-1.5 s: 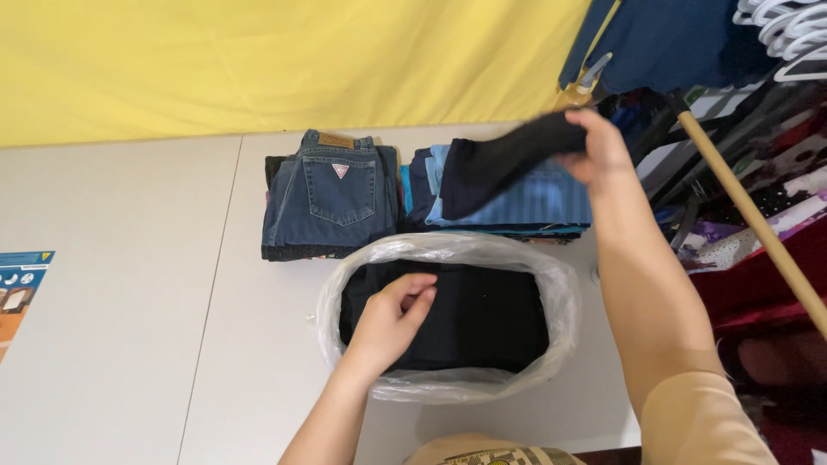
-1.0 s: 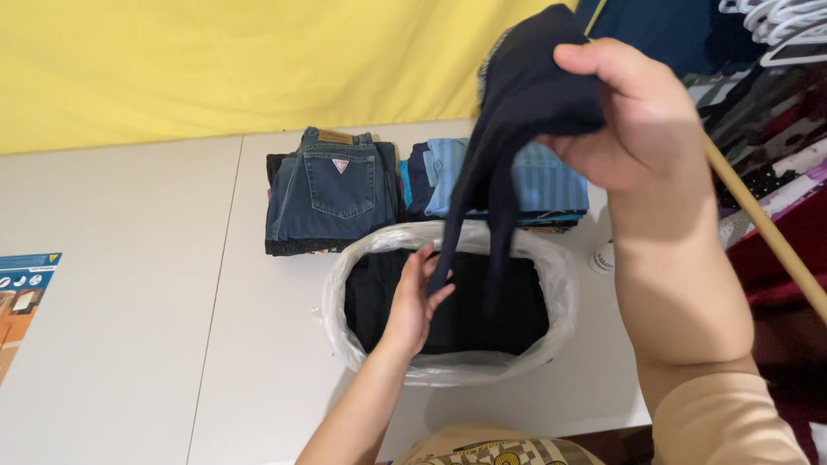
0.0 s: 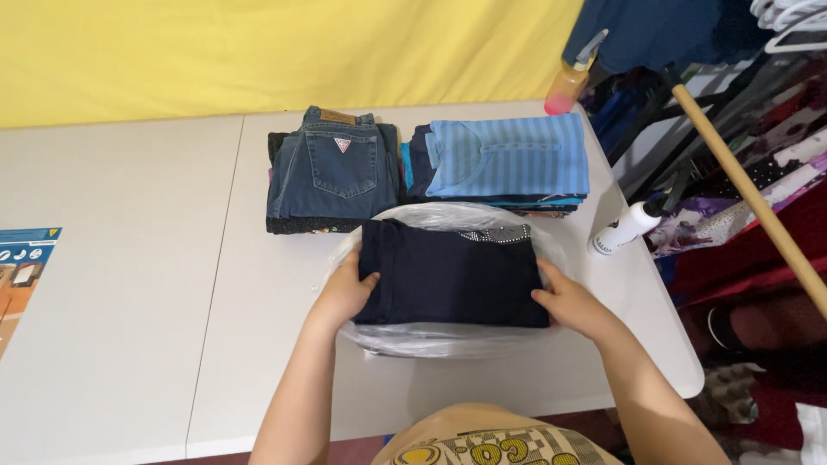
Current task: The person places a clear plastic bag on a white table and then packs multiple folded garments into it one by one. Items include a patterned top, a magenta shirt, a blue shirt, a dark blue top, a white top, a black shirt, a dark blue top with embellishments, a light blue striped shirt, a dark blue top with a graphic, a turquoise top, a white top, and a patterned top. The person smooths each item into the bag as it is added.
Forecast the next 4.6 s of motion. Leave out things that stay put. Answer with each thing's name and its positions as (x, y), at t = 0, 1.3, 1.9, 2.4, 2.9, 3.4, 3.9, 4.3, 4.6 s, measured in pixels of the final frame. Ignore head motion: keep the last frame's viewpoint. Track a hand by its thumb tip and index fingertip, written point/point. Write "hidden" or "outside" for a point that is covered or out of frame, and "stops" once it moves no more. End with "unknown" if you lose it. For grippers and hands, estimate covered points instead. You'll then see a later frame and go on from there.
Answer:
navy top with studded embellishments: (448, 275) (445, 283) (443, 285) (445, 295) stops
light blue striped shirt: (507, 158) (507, 158) (507, 158) (507, 158) (519, 137) (524, 86) (542, 77) (513, 196) (452, 255)
left hand: (380, 275)/(362, 247) (431, 277)/(396, 243) (427, 276)/(394, 242) (424, 282)/(391, 247) (431, 284)/(401, 257) (454, 243)/(456, 232) (429, 219)/(476, 215) (406, 268)/(415, 251) (387, 258)/(367, 225)
right hand: (525, 298)/(530, 260) (474, 275)/(477, 237) (460, 289)/(463, 253) (583, 159)/(595, 156) (571, 163)/(584, 158) (555, 66)/(560, 63) outside (622, 153)/(615, 134) (552, 251)/(553, 240)

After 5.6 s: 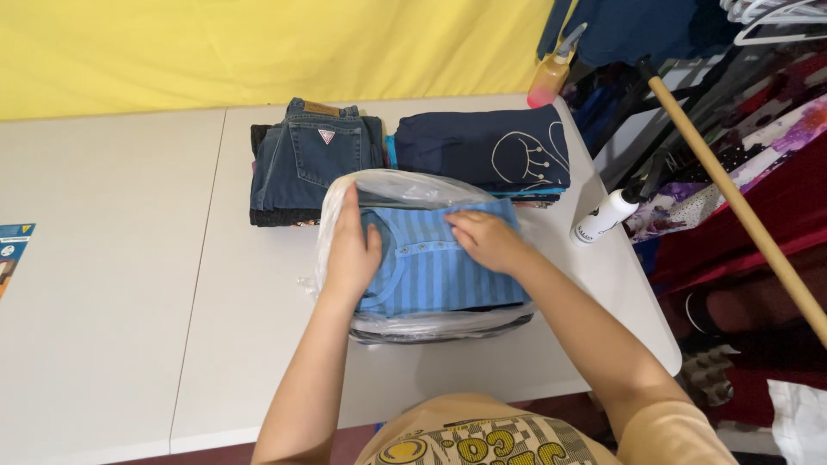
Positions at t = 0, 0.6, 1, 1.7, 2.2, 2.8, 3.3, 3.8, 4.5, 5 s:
navy top with line graphic: (481, 149) (481, 149) (481, 149) (481, 149) (481, 149) (481, 149) (483, 155) (497, 81) (490, 96) (520, 175)
clear plastic bag: (433, 258) (439, 260) (441, 275) (436, 274) (444, 286) stops
left hand: (372, 232)/(352, 186) (379, 250)/(367, 198) (377, 317)/(356, 255) (406, 275)/(382, 250) (433, 273)/(412, 232) (414, 265)/(391, 234) (407, 259)/(389, 237) (434, 253)/(432, 240) (397, 216)/(464, 220) (338, 244)/(417, 214)
right hand: (456, 230)/(445, 219) (520, 212)/(533, 215) (555, 288)/(555, 254) (512, 242)/(516, 222) (462, 271)/(467, 236) (543, 161)/(559, 147) (550, 153)/(567, 173) (565, 54)/(553, 56) outside (641, 82)/(609, 81)

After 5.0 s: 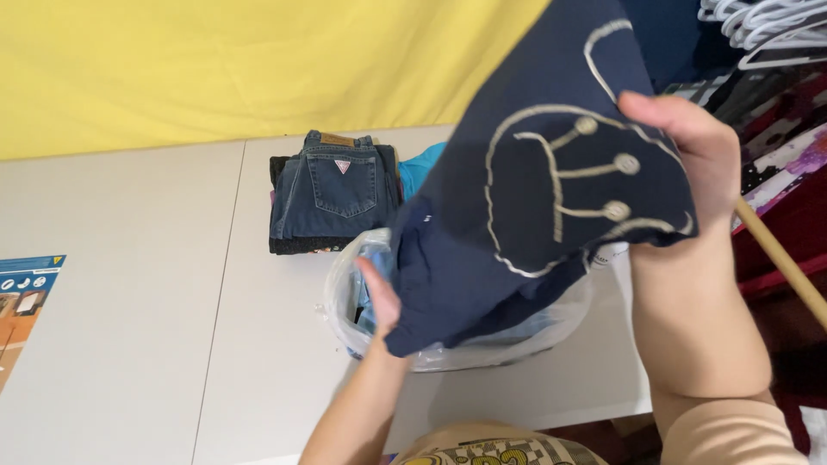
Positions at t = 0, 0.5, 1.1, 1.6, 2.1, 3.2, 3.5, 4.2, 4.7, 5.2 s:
navy top with line graphic: (530, 200) (453, 276) (452, 274) (456, 271) (459, 275) (458, 275) (458, 275) (462, 270) (461, 279) (466, 285)
clear plastic bag: (455, 316) (455, 316) (455, 316) (450, 278) (453, 282) (471, 288) (467, 282) (469, 279) (471, 288) (472, 296)
left hand: (356, 260)/(432, 231) (382, 287)/(372, 260) (382, 243)/(362, 256) (381, 274)/(364, 251) (389, 308)/(363, 265) (395, 311)/(366, 260) (350, 264)/(341, 237) (365, 240)/(363, 229) (365, 296)/(341, 273) (379, 296)/(345, 254)
right hand: (644, 109)/(613, 109) (559, 272)/(551, 237) (527, 234)/(538, 217) (528, 230)/(556, 192) (537, 238)/(549, 207) (581, 316)/(561, 292) (515, 284)/(496, 266) (363, 286)/(365, 267) (380, 322)/(376, 311) (380, 343)/(384, 337)

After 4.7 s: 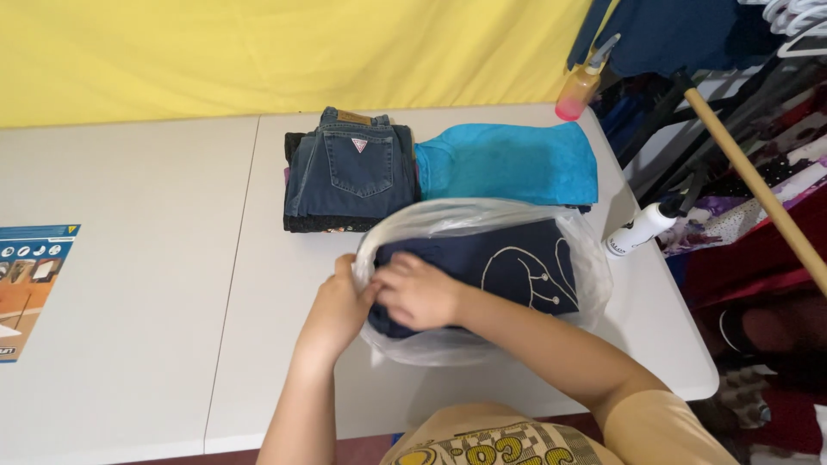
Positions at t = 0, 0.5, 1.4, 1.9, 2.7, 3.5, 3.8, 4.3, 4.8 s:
navy top with line graphic: (476, 271) (479, 277) (471, 295) stops
turquoise top: (507, 164) (507, 164) (507, 164) (507, 164) (497, 127) (580, 116) (593, 172) (490, 230) (465, 270)
clear plastic bag: (482, 282) (484, 289) (467, 288) (471, 301) (469, 293) (451, 319) stops
left hand: (376, 285)/(352, 261) (391, 285)/(358, 241) (439, 250)/(414, 222) (384, 256)/(378, 238) (390, 247)/(377, 227) (421, 222)/(454, 215) (460, 239)/(519, 249) (368, 241)/(373, 232) (380, 265)/(365, 238)
right hand: (390, 311)/(385, 301) (388, 333)/(393, 326) (496, 257)/(507, 229) (578, 189)/(597, 184) (570, 77)/(559, 79) unknown

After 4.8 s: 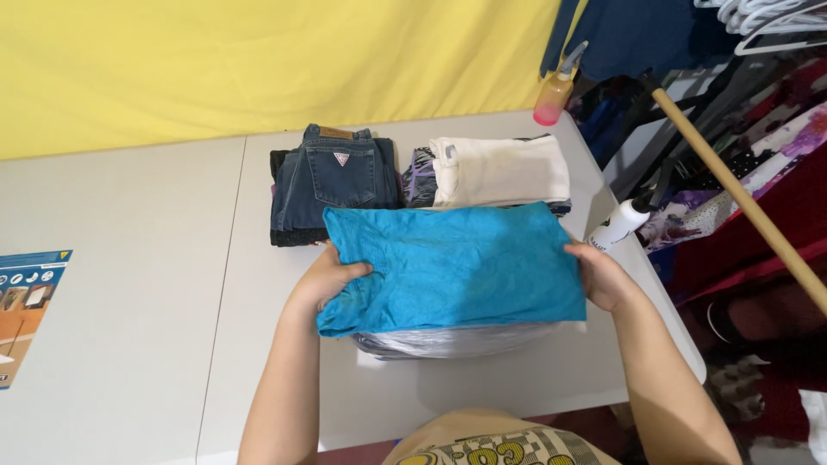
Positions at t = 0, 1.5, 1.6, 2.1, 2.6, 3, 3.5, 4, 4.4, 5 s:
turquoise top: (455, 267) (480, 265) (484, 264) (468, 264) (469, 260) (473, 263) (473, 268) (476, 268) (475, 267) (482, 265)
clear plastic bag: (452, 341) (452, 341) (452, 341) (413, 342) (412, 338) (414, 336) (421, 334) (432, 322) (449, 285) (458, 282)
left hand: (373, 269)/(358, 244) (357, 260)/(323, 208) (346, 266)/(313, 221) (371, 290)/(342, 278) (353, 283)/(350, 275) (369, 261)/(350, 259) (375, 235)/(364, 253) (355, 227)/(355, 240) (368, 224)/(371, 220) (380, 242)/(370, 218)
right hand: (565, 248)/(559, 235) (401, 268)/(394, 238) (412, 256)/(405, 246) (377, 322)/(368, 260) (374, 318)/(373, 309) (373, 313)/(367, 311) (381, 299)/(381, 292) (389, 267)/(387, 262) (380, 289)/(367, 264) (390, 258)/(385, 254)

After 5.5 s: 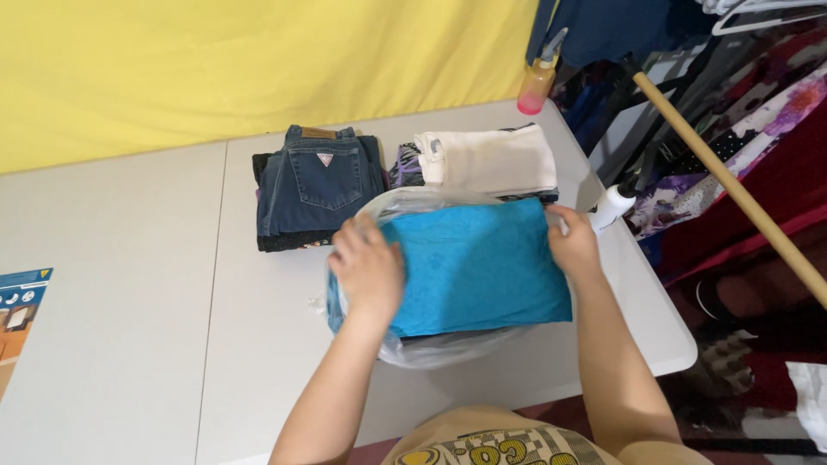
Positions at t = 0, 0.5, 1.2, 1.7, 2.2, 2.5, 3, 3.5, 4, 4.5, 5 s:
turquoise top: (472, 267) (452, 266) (442, 275) (441, 279) (437, 276) (437, 276) (437, 276) (437, 276) (427, 275) (436, 287) (436, 287)
left hand: (398, 251)/(368, 218) (543, 264)/(541, 224) (536, 294)/(523, 244) (517, 326)/(537, 316) (538, 265)/(527, 228) (533, 266)/(522, 234) (460, 307)/(451, 250) (415, 273)/(370, 247) (380, 275)/(351, 254) (435, 348)/(407, 270) (425, 288)/(400, 270)
right hand: (549, 227)/(543, 212) (537, 235)/(537, 234) (539, 279)/(553, 277) (574, 274)/(577, 267) (545, 216)/(546, 218) (548, 222)/(555, 202) (503, 265)/(510, 231) (458, 273)/(464, 232) (483, 259)/(483, 237) (551, 171)/(560, 168) (543, 160)/(550, 165)

